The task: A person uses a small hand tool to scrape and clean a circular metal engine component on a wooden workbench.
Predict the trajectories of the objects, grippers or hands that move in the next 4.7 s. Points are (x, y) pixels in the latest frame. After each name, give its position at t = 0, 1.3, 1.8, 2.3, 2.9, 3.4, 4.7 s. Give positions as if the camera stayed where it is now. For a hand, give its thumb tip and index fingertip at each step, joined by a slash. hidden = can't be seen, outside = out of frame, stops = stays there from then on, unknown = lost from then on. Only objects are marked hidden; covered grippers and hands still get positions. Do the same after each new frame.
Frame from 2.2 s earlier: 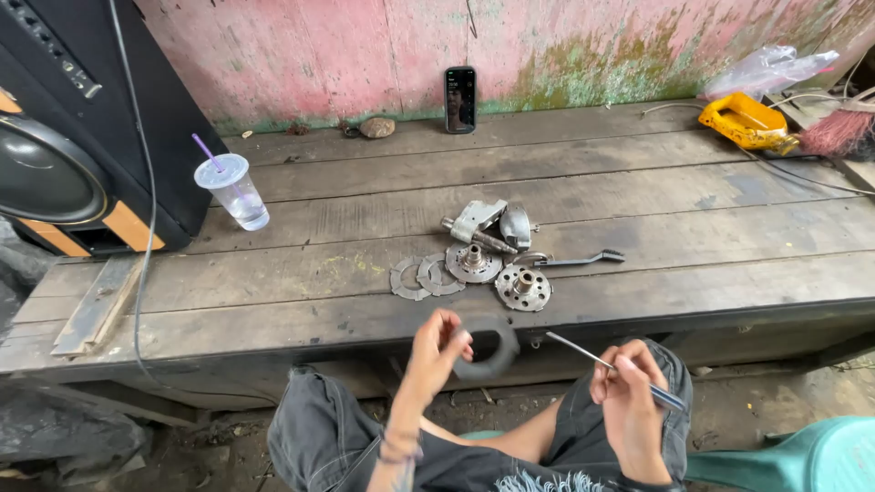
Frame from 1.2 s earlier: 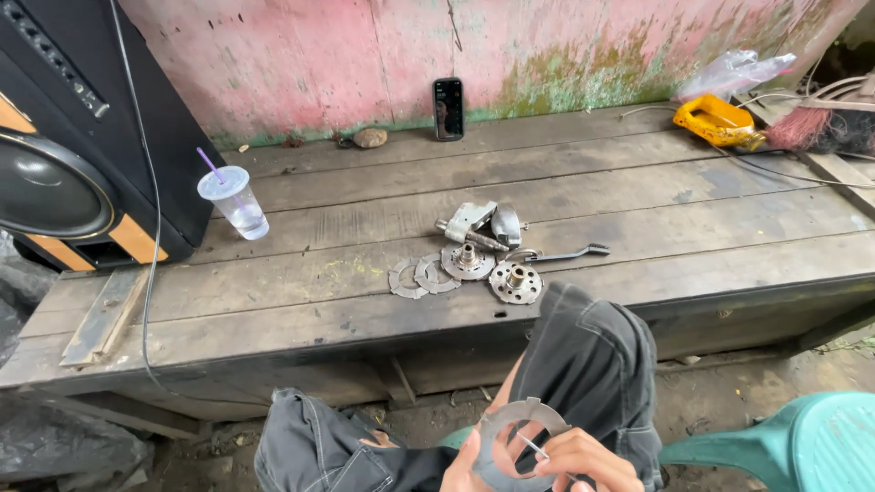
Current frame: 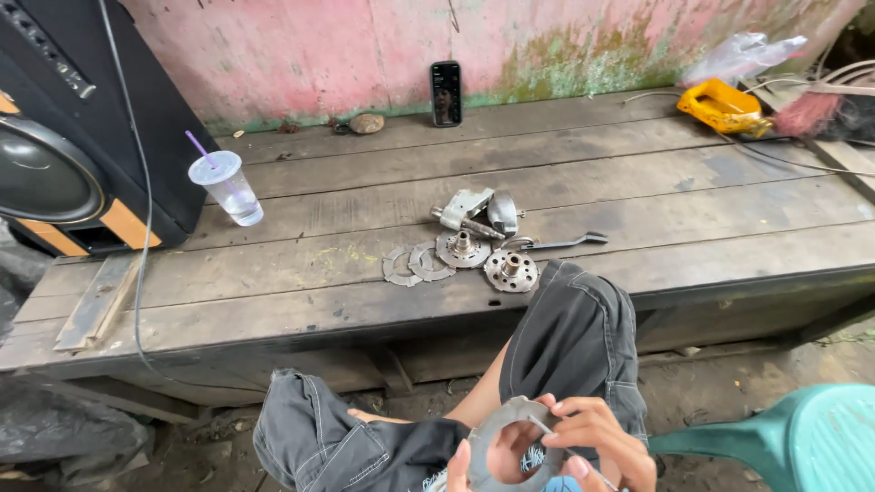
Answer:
flat metal clutch ring plate: (517, 447) (529, 401) (526, 401) (528, 400) (539, 424) (494, 439) outside
thin metal file with blue handle: (574, 455) (725, 385) (739, 335) (762, 399) (697, 334) (691, 410) outside
left hand: (465, 440)/(525, 403) (486, 391)/(535, 367) (547, 415)/(548, 387) (503, 387)/(526, 376) (482, 413)/(545, 380) (442, 423)/(503, 380) outside/(555, 473)
right hand: (571, 451)/(546, 445) (711, 347)/(686, 339) (733, 318)/(717, 315) (762, 377)/(765, 376) (680, 316)/(665, 310) (674, 389)/(639, 373) outside

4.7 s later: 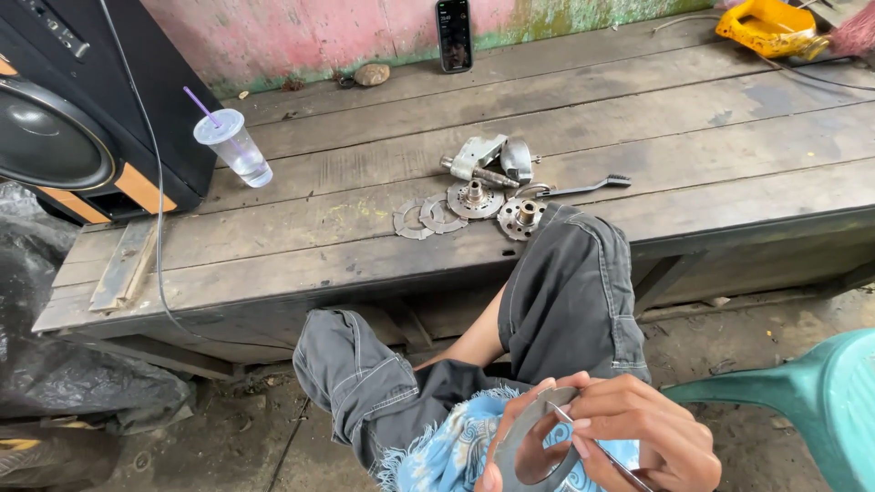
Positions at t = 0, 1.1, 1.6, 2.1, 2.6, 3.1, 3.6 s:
flat metal clutch ring plate: (539, 444) (516, 444) (514, 440) (516, 443) (513, 436) (510, 442) (514, 444)
thin metal file with blue handle: (602, 451) (579, 452) (577, 445) (577, 449) (569, 455) stops
left hand: (492, 459)/(553, 385) (479, 465)/(542, 394) (476, 464)/(536, 390) (480, 466)/(536, 394) (474, 457)/(533, 387) (471, 462)/(525, 384) (475, 471)/(531, 391)
right hand: (573, 427)/(575, 432) (547, 428)/(549, 434) (543, 426)/(551, 432) (545, 428)/(545, 430) (538, 429)/(533, 433) (539, 422)/(536, 423) (547, 431)/(541, 432)

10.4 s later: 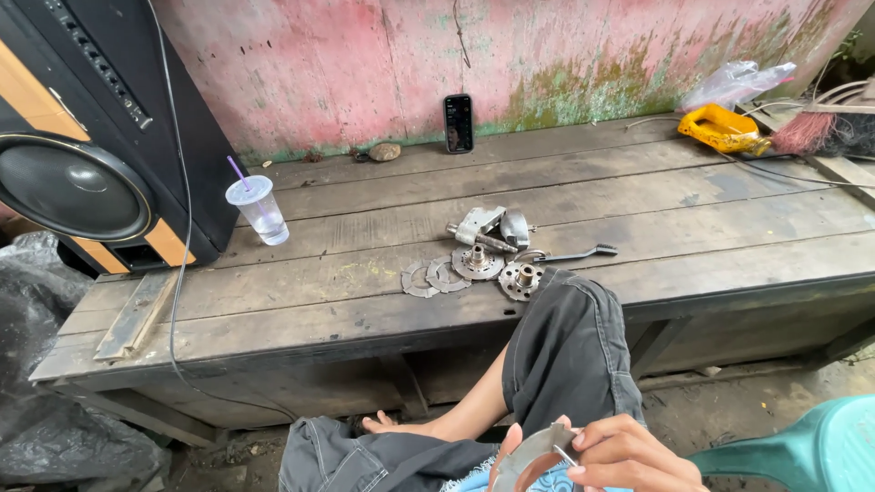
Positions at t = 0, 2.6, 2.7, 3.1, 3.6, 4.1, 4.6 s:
thin metal file with blue handle: (584, 474) (608, 482) (613, 482) (616, 481) (619, 477) (617, 478) (605, 481)
right hand: (585, 477)/(569, 473) (590, 465)/(585, 473) (596, 469)/(591, 472) (596, 468)/(590, 473) (601, 461)/(594, 465) (596, 462)/(593, 476) (592, 462)/(592, 481)

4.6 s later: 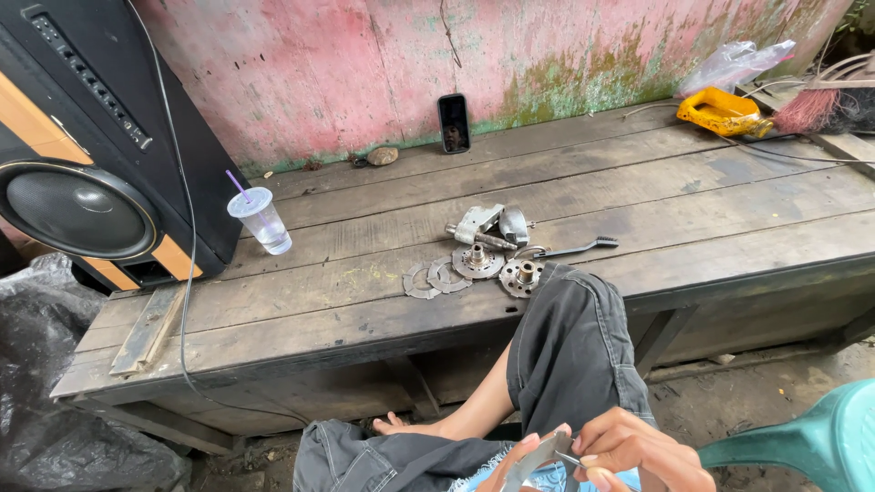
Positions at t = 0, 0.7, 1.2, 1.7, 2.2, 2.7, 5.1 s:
flat metal clutch ring plate: (539, 470) (535, 468) (531, 466) (533, 469) (535, 471) (536, 473) (471, 471)
thin metal file with blue handle: (602, 474) (607, 471) (601, 474) (605, 473) (614, 469) (612, 473) (553, 341)
right hand: (587, 456)/(590, 475) (585, 455)/(584, 468) (584, 454)/(579, 466) (584, 453)/(578, 465) (592, 453)/(586, 460) (590, 457)/(585, 466) (506, 322)/(462, 329)

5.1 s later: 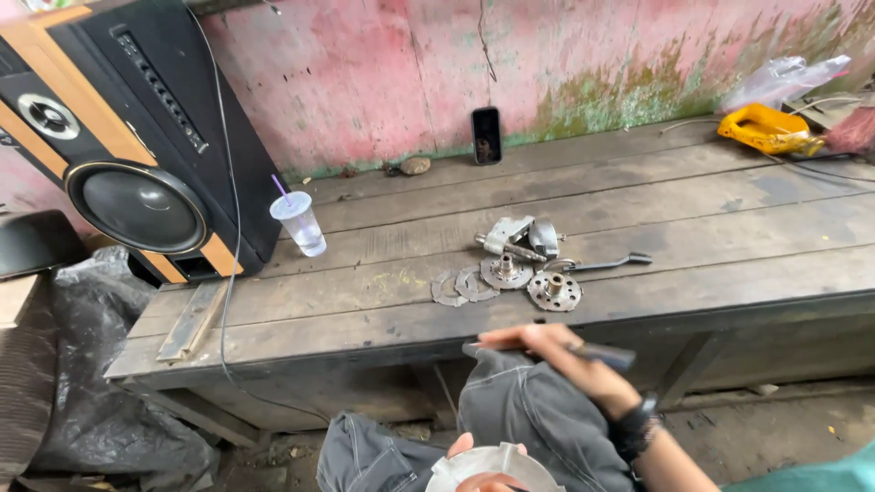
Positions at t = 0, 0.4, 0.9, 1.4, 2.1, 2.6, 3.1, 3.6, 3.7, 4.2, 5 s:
flat metal clutch ring plate: (492, 478) (446, 478) (396, 490) (413, 473) (361, 488) (378, 472) (380, 460) (375, 465) (376, 467) (367, 479) (382, 473)
thin metal file with blue handle: (581, 350) (501, 334) (452, 310) (414, 373) (334, 430) (354, 410) (358, 404) (353, 409) (355, 411) (332, 422) (351, 414)
left hand: (464, 437)/(522, 454) outside/(410, 423) outside/(349, 427) (375, 444)/(437, 409) (318, 471)/(370, 430) (337, 457)/(382, 421) (338, 448)/(384, 415) (335, 453)/(380, 419) (337, 453)/(383, 419) (317, 470)/(368, 429) (335, 457)/(385, 421)
right hand: (535, 328)/(491, 334) (461, 322)/(447, 349) (420, 296)/(443, 327) (372, 346)/(394, 320) (530, 343)/(508, 310) (549, 377)/(524, 329) (488, 356)/(452, 333) (483, 334)/(438, 312) (476, 359)/(438, 343) (574, 306)/(550, 244) (496, 356)/(463, 332)

